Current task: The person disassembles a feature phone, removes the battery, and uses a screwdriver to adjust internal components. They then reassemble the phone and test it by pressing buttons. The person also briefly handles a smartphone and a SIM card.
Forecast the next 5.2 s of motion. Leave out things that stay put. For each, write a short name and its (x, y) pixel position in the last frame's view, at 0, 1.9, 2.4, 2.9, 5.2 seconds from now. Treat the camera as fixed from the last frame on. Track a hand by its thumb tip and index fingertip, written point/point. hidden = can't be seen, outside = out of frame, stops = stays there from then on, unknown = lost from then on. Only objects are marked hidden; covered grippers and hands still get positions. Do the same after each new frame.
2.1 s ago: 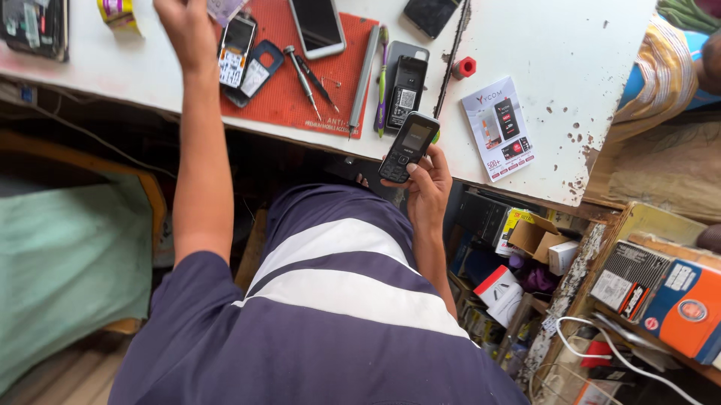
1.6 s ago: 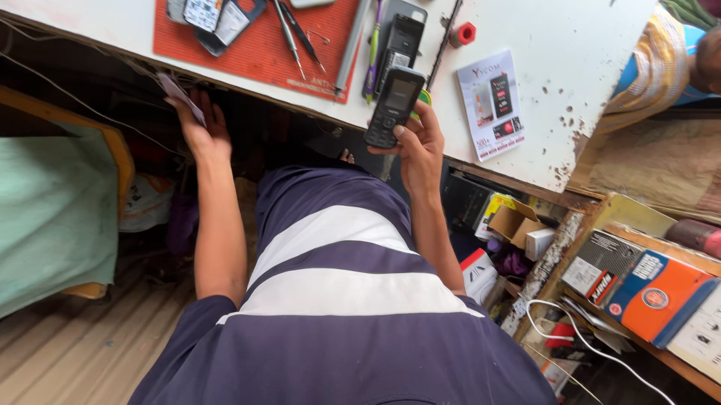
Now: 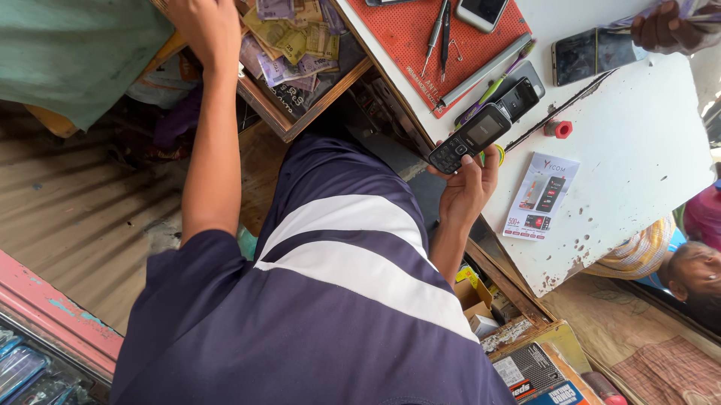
black feature phone: (470, 138) (470, 140) (496, 170) (497, 171) (491, 159)
wooden cash drawer: (287, 62) (289, 28) stops
right hand: (465, 158)/(478, 136) (470, 159)/(481, 138) (489, 185)/(505, 167) (490, 186)/(507, 169) (483, 173)/(501, 156)

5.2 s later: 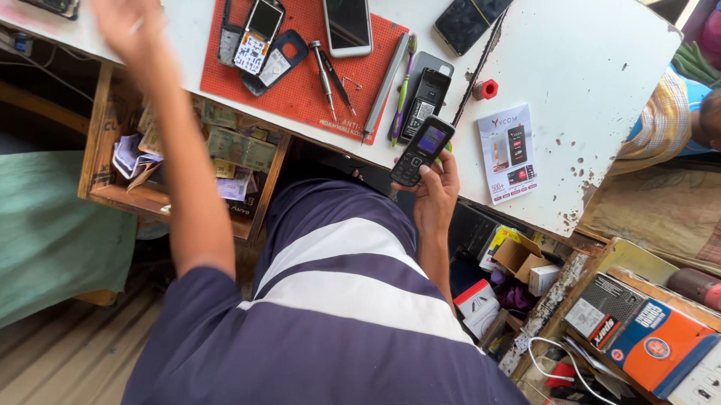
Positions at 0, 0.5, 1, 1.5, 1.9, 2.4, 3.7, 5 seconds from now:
black feature phone: (422, 151) (416, 97) (421, 98) (449, 91) (449, 57) (443, 18) (438, 13) (431, 15)
left hand: outside (135, 177)/(148, 175) (164, 82)/(188, 57) (130, 59)/(98, 46) outside outside outside outside
right hand: (424, 167)/(429, 144) (416, 118)/(426, 86) (414, 117)/(430, 87) (438, 107)/(459, 83) (437, 74)/(464, 44) (429, 34)/(461, 6) (424, 33)/outside (419, 32)/(445, 3)

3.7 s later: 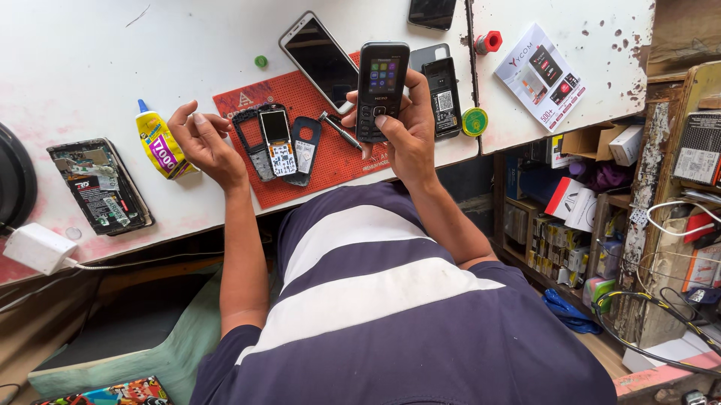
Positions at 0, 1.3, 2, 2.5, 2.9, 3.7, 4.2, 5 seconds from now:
black feature phone: (381, 92) (375, 95) (307, 98) (310, 105) (303, 90) (303, 97) (286, 106) (307, 114)
black phone back cover: hidden hidden hidden hidden hidden (312, 90) (320, 72) (320, 72)
yellow and white phone battery: hidden hidden hidden hidden hidden hidden (292, 124) (321, 133)
left hand: (197, 118)/(195, 104) (199, 118)/(198, 104) (326, 132)/(276, 60) (328, 131)/(281, 68) (317, 115)/(272, 53) (312, 107)/(276, 54) (281, 110)/(284, 75) (290, 104)/(300, 84)
right hand: (380, 117)/(388, 70) (375, 117)/(381, 74) (340, 144)/(318, 86) (345, 147)/(320, 94) (339, 138)/(318, 93) (336, 115)/(330, 103) (357, 104)/(358, 80) (318, 149)/(325, 117)

